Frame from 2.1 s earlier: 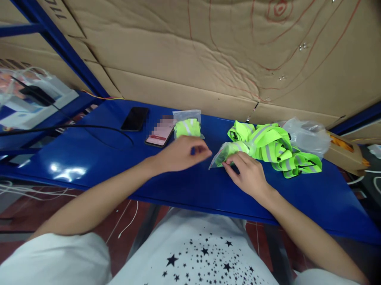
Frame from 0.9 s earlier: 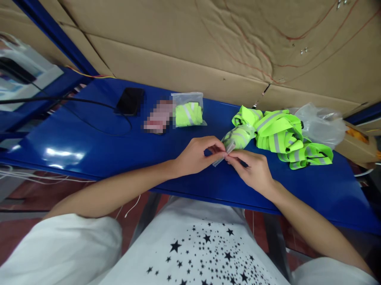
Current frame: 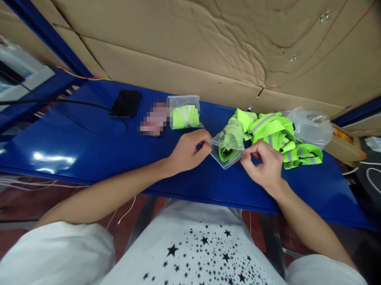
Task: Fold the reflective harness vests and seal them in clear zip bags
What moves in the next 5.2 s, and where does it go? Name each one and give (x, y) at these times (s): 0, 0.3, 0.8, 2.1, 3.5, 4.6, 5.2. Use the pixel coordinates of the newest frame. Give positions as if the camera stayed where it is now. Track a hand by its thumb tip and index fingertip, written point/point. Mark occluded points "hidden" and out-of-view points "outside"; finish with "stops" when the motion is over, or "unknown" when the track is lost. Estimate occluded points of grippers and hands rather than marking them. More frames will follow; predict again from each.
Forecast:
clear zip bag: (227, 147) (221, 137) (272, 87) (309, 121) hidden hidden hidden
neon reflective harness vest: (230, 140) (227, 135) (269, 89) (251, 101) stops
clear zip bag: (185, 112) (185, 112) (185, 112) (185, 110) (229, 153) (230, 149) (220, 141)
neon reflective harness vest: (185, 117) (185, 117) (185, 117) (189, 116) (230, 146) (232, 149) (234, 139)
left hand: (210, 144)/(208, 151) (202, 136)/(200, 141) (213, 137)/(211, 139) (192, 127)/(195, 111) (228, 161)/(219, 164) (212, 152)/(206, 155) (219, 146)/(218, 129)
right hand: (244, 152)/(246, 159) (242, 137)/(235, 141) (298, 65)/(299, 64) (298, 120)/(296, 116) (217, 167)/(223, 168) (248, 139)/(249, 149) (249, 131)/(243, 138)

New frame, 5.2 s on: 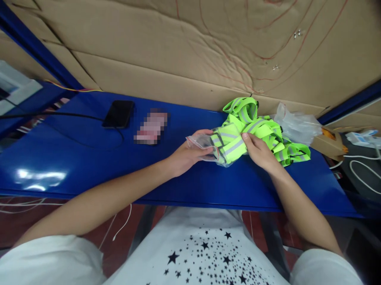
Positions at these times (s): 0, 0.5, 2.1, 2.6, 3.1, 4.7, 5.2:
clear zip bag: (215, 146) (298, 79) hidden (354, 113) (303, 127) hidden hidden
neon reflective harness vest: (229, 142) (308, 71) (280, 129) (280, 129) (280, 129) (265, 106) (227, 163)
left hand: (215, 150)/(213, 134) (217, 148)/(219, 142) (221, 165)/(221, 164) (220, 163)/(220, 165) (220, 165)/(220, 168) (219, 162)/(220, 165) (221, 176)/(227, 143)
right hand: (241, 134)/(237, 141) (343, 36)/(349, 48) unknown

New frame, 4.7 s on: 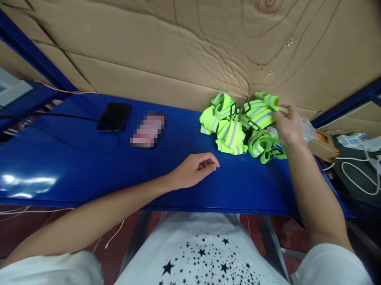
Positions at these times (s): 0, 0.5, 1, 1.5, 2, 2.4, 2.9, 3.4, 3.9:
neon reflective harness vest: (261, 111) (225, 168) (215, 164) (236, 174) (215, 177) (210, 167) (219, 171) (222, 164) (219, 164)
left hand: (217, 166)/(218, 169) (219, 180)/(225, 147) (215, 171)/(214, 137) (211, 199)/(207, 190) (217, 150)/(234, 153) (221, 158)/(219, 140) (219, 164)/(224, 153) (220, 167)/(214, 114) (209, 146)/(220, 127)
right hand: (272, 113)/(275, 103) (226, 155)/(218, 153) (214, 184)/(214, 151) (244, 163)/(247, 152) (213, 165)/(197, 165) (219, 164)/(223, 137) (231, 151)/(222, 135) (229, 151)/(230, 138) (232, 161)/(230, 163)

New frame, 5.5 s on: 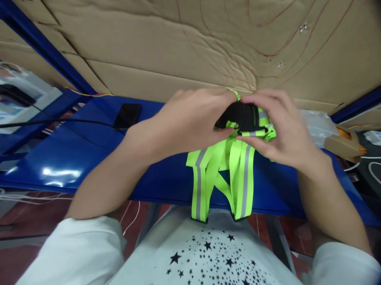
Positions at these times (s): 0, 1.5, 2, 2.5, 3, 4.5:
neon reflective harness vest: (226, 154) hidden hidden (230, 145) (224, 137) (250, 101)

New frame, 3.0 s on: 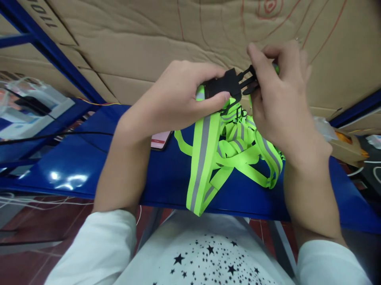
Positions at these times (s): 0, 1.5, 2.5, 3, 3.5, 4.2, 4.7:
neon reflective harness vest: (223, 142) (245, 111) (235, 121) (226, 123) (227, 136) (223, 170) (224, 170)
left hand: (228, 98)/(234, 90) (254, 96)/(254, 75) (248, 106)/(252, 78) (247, 118)/(250, 95) (249, 130)/(254, 114) (240, 179)/(244, 183) (235, 185)/(237, 186)
right hand: (262, 89)/(248, 47) (261, 54)/(247, 62) (234, 71)/(226, 75) (232, 82)/(235, 97) (241, 81)/(242, 82) (230, 138)/(236, 151) (228, 145)/(226, 150)

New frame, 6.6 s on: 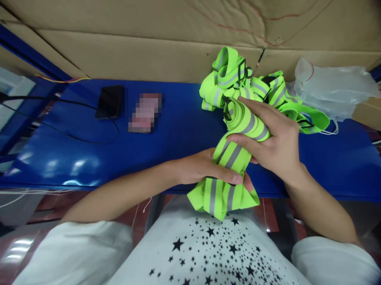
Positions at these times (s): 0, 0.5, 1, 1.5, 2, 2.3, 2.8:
neon reflective harness vest: (235, 150) (237, 150) (234, 153) (226, 149) (233, 148) stops
left hand: (248, 185)/(255, 179) (241, 186)/(240, 174) (238, 170)/(231, 167) (241, 171)/(245, 163) (236, 186)/(241, 181) (232, 193)/(234, 178) (243, 185)/(250, 170)
right hand: (225, 140)/(232, 111) (244, 115)/(239, 135) (234, 124)/(226, 130) (219, 146)/(216, 120) (234, 130)/(230, 122) (238, 132)/(239, 127) (233, 124)/(228, 111)

